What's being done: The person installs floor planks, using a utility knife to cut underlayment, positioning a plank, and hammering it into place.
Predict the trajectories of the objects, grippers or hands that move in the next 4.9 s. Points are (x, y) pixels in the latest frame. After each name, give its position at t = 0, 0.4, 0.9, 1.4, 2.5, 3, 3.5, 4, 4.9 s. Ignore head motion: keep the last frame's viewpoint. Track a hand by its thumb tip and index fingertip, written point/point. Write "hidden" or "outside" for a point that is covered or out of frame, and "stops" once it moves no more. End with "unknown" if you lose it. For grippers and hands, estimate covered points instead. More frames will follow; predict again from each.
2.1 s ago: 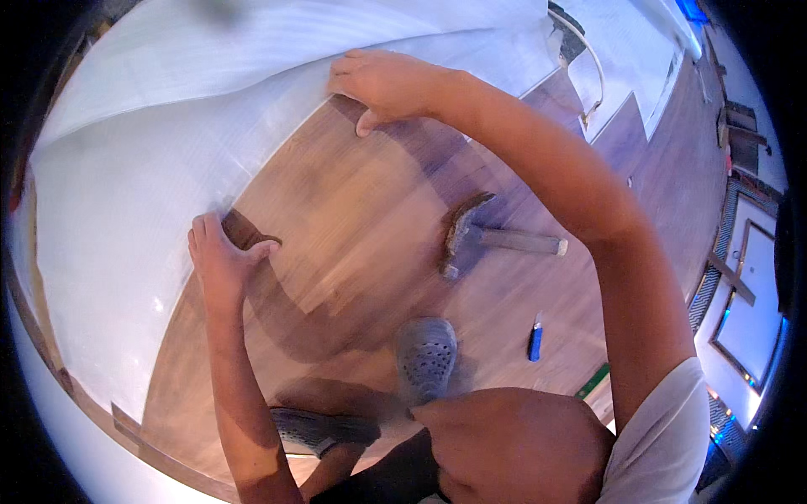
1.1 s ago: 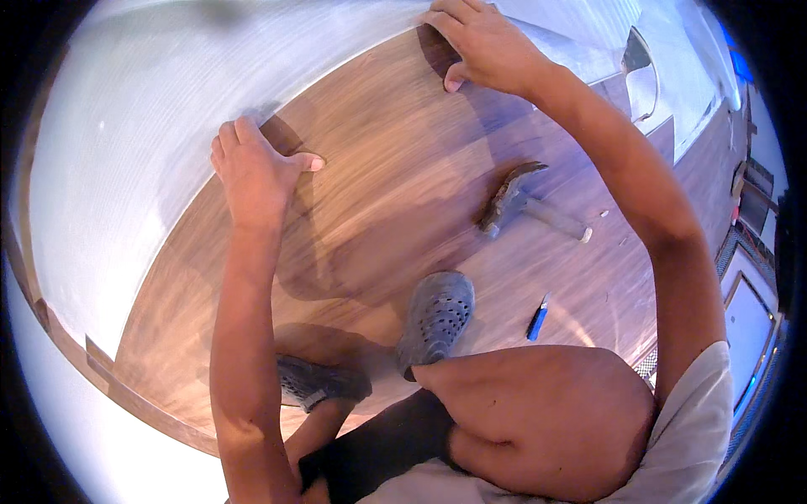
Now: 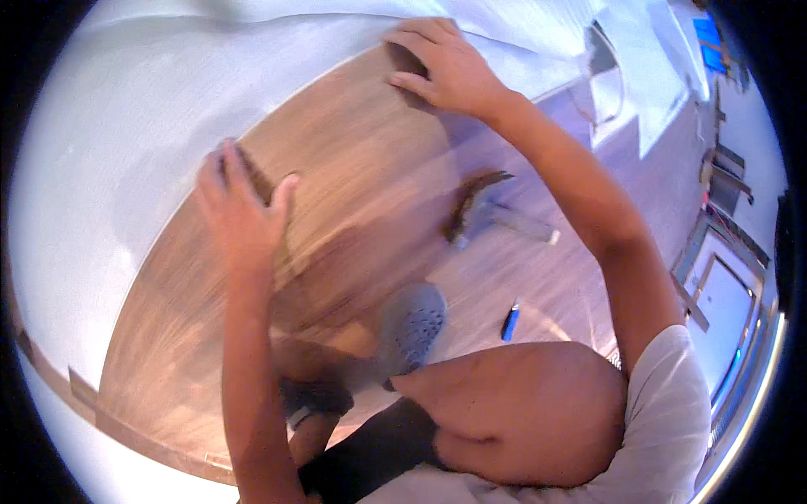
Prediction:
wood-grain floor plank: (322, 136) (170, 326) stops
left hand: (292, 178)/(233, 142) (284, 187)/(226, 152) (265, 277)/(216, 261) (239, 462)/(222, 452) (122, 322)/(115, 318) (138, 322)/(123, 316) (103, 296)/(88, 292) (109, 302)/(96, 293) (105, 307)/(90, 297)
right hand: (405, 77)/(397, 38) (423, 70)/(409, 35) (368, 90)/(358, 48) (296, 154)/(262, 125) (140, 286)/(123, 276) (164, 299)/(138, 282) (47, 220)/(39, 205) unknown

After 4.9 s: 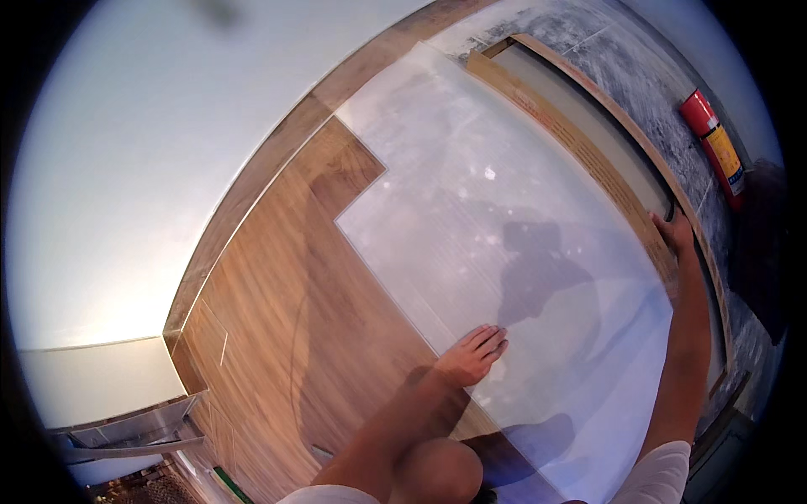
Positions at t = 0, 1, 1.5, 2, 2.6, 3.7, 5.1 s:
wood-grain floor plank: (620, 157) (659, 198) hidden hidden (491, 432) (430, 320) (435, 314)
left hand: (488, 361)/(503, 341) (497, 365)/(510, 346) (497, 358)/(511, 341) (474, 414)/(485, 401) (363, 312)/(362, 296) (386, 295)/(398, 292) (388, 296)/(398, 300)
right hand: (650, 215)/(674, 200) (696, 261)/(698, 249) unknown

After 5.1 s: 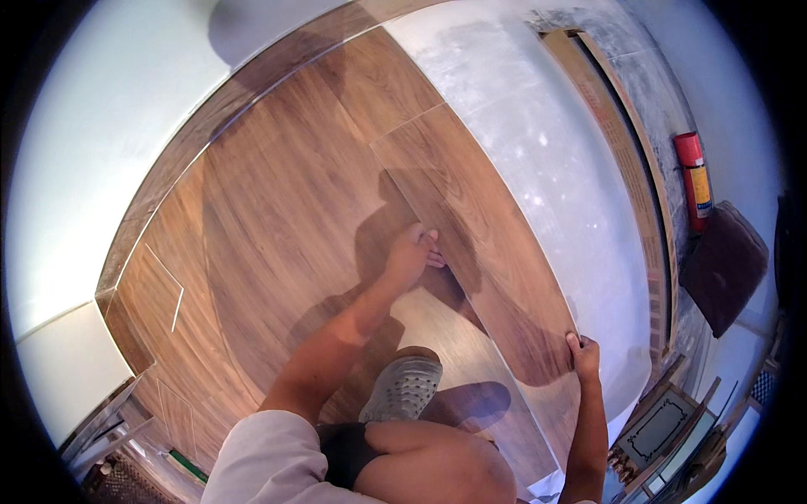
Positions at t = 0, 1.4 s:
wood-grain floor plank: (498, 252) (472, 232)
left hand: (435, 230)/(438, 236) (366, 117)/(364, 92)

